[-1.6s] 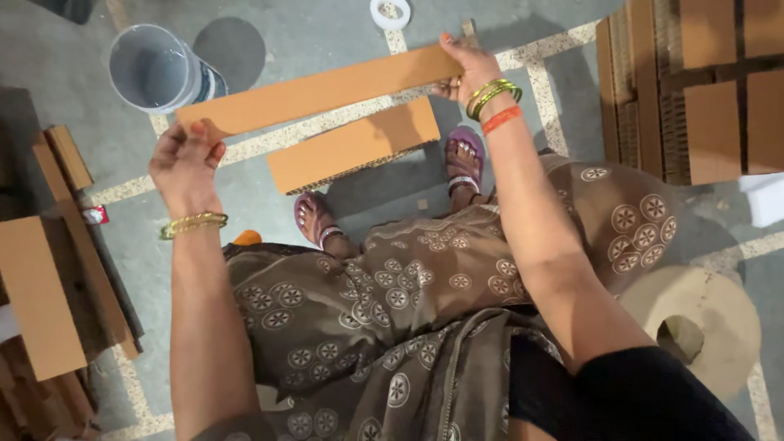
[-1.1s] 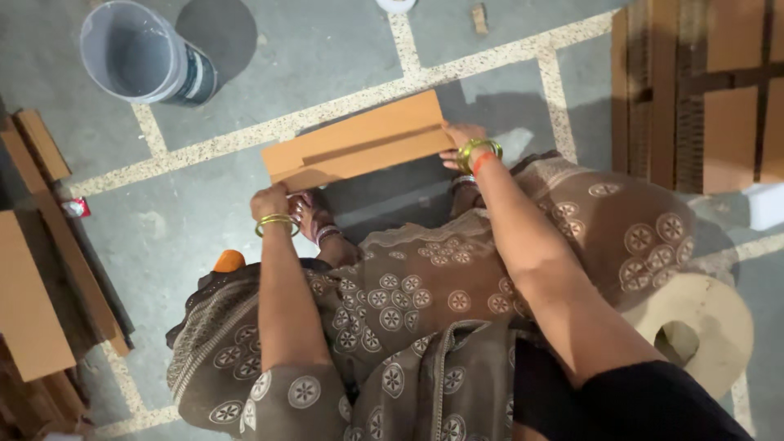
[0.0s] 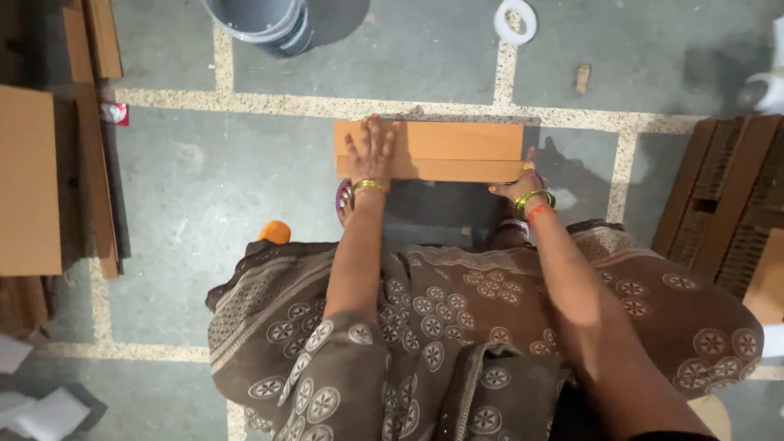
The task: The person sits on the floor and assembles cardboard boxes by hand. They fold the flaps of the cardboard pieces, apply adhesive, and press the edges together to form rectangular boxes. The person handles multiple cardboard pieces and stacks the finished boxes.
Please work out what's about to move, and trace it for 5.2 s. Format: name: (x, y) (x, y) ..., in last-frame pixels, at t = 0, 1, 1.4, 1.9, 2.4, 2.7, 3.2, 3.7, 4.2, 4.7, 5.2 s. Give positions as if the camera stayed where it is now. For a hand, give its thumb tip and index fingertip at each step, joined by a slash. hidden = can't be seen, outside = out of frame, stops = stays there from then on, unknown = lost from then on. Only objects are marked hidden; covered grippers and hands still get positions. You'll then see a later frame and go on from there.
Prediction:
orange cardboard angle strip: (431, 170) (428, 175) (427, 175) (427, 174) (429, 160) (431, 167) (435, 172) (435, 174) (434, 184) stops
honeycomb cardboard block: (429, 146) (430, 152) (429, 154) (429, 155) (423, 145) (419, 152) (426, 161) (430, 162) (422, 177) (410, 179) (405, 181)
left hand: (378, 161)/(389, 129) (378, 158)/(390, 124) (372, 158)/(388, 122) (369, 160)/(387, 125) (365, 149)/(378, 119) (369, 155)/(384, 121) (373, 156)/(387, 124) (374, 160)/(389, 126) (396, 181)/(399, 139) (405, 199)/(407, 140) (356, 142)/(331, 123)
right hand: (491, 185)/(532, 152) (481, 201)/(470, 136) (478, 201)/(472, 141) (477, 200)/(468, 138) (510, 121)/(532, 85) (540, 133)/(542, 136) (521, 150)/(529, 138) (518, 152)/(531, 144) (444, 172)/(452, 142) (444, 166)/(449, 141) (497, 150)/(515, 126)

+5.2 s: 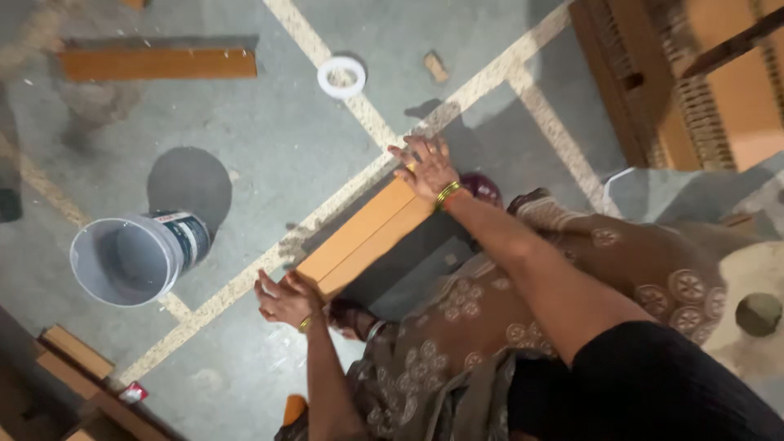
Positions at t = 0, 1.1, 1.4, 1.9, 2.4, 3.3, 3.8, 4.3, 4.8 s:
orange cardboard angle strip: (375, 246) (387, 252) (390, 254) (380, 256) (376, 256) (365, 206) (377, 215) (378, 199) (374, 196)
honeycomb cardboard block: (366, 234) (380, 240) (383, 242) (371, 245) (370, 244) (377, 221) (389, 225) (386, 212) (385, 210)
left hand: (285, 270)/(261, 268) (368, 232)/(355, 222) (373, 235)/(360, 225) (294, 289)/(272, 289) (297, 285)/(294, 279) (295, 260)/(301, 273) (356, 208)/(344, 201) (345, 192)/(324, 189) (290, 236)/(275, 231)
right hand: (400, 170)/(396, 140) (370, 233)/(349, 214) (375, 236)/(357, 215) (399, 183)/(391, 155) (408, 177)/(400, 155) (423, 140)/(423, 146) (373, 193)/(368, 173) (393, 146)/(395, 122) (407, 128)/(398, 100)

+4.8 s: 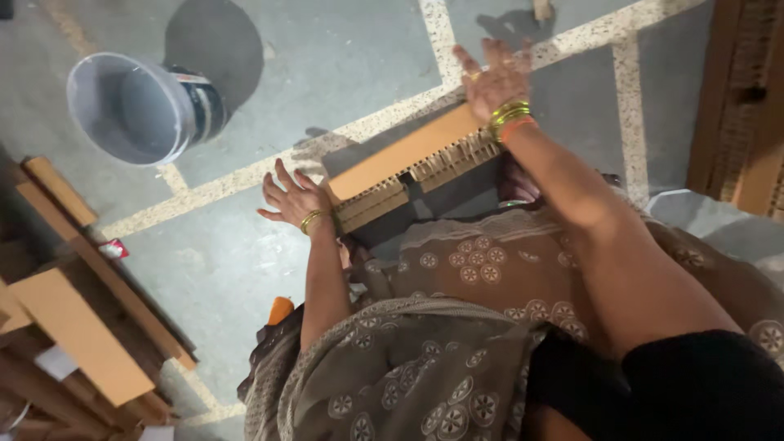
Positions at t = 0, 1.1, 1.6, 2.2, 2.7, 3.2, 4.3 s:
orange cardboard angle strip: (402, 153) (382, 160) (399, 148) (401, 167) (394, 166) (400, 157) (409, 157)
honeycomb cardboard block: (409, 172) (393, 176) (407, 166) (408, 185) (401, 184) (410, 175) (417, 175)
left hand: (301, 172)/(285, 163) (345, 157)/(324, 138) (300, 164)/(277, 153) (297, 177)/(280, 170) (301, 174)/(296, 168) (383, 137)/(376, 128) (307, 172)/(309, 169)
right hand: (460, 85)/(460, 50) (346, 153)/(337, 117) (438, 71)/(442, 28) (445, 97)/(447, 58) (441, 93)/(444, 59) (384, 131)/(385, 110) (481, 80)/(481, 69)

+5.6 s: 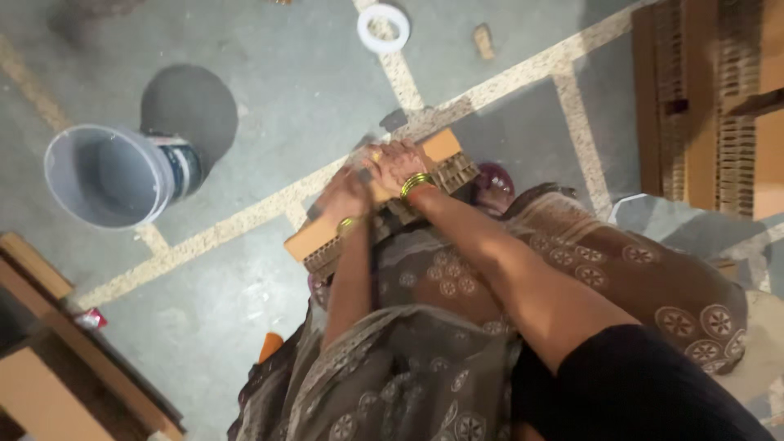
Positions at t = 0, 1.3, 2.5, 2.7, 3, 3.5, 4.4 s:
orange cardboard angle strip: (371, 192) (366, 194) (350, 214) (351, 220) (361, 230) (344, 233) (344, 233)
honeycomb cardboard block: (382, 208) (372, 213) (338, 192) (342, 204) (353, 220) (335, 221) (335, 221)
left hand: (346, 174)/(344, 171) (259, 216)/(273, 214) (244, 223)/(255, 224) (228, 236)/(239, 235) (288, 213)/(272, 206) (328, 202)/(314, 194) (328, 189)/(318, 183)
right hand: (370, 156)/(374, 137) (426, 94)/(438, 98) (426, 129)/(432, 116) (440, 103)/(438, 109) (418, 125)/(429, 114) (308, 59)/(298, 7) (305, 43)/(300, 38)

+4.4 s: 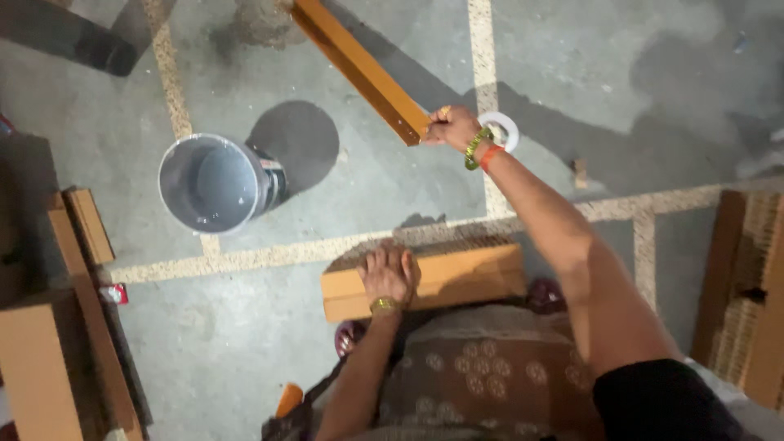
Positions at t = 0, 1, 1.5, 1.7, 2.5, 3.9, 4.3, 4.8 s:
glue-coated cardboard angle strip: (359, 70) (312, 228) (319, 223) (319, 208) (341, 223) (402, 260) (423, 262) (429, 274)
left hand: (407, 256)/(396, 246) (375, 430)/(361, 315) (459, 376)/(427, 310) (469, 388)/(441, 315) (491, 379)/(474, 339) (473, 393)/(451, 348) (465, 415)/(439, 347) (486, 412)/(471, 393)
right hand: (433, 129)/(430, 123) (519, 355)/(499, 318) (488, 367)/(494, 294) (480, 358)/(486, 297) (466, 341)/(470, 301) (469, 384)/(483, 354) (463, 374)/(473, 327) (466, 389)/(475, 357)

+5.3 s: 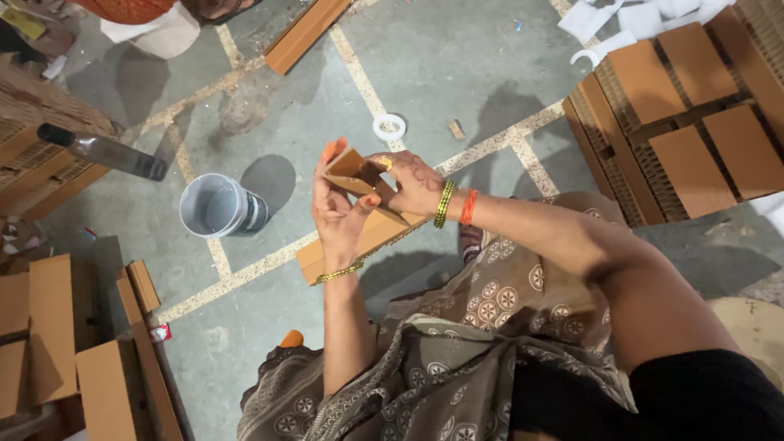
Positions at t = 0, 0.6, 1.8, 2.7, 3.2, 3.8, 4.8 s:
glue-coated cardboard angle strip: (365, 181) (363, 194) (324, 186) (256, 176) (214, 178) (213, 160) (213, 215)
left hand: (377, 197)/(335, 152) (369, 189)/(362, 182) (331, 185)/(319, 177) (344, 186)/(327, 180) (328, 187)/(309, 161) (356, 188)/(342, 178) (343, 204)/(324, 190)
right hand: (375, 197)/(365, 164) (372, 204)/(370, 185) (376, 217)/(362, 176) (377, 214)/(367, 185) (395, 205)/(372, 163) (378, 211)/(374, 188) (384, 201)/(382, 183)

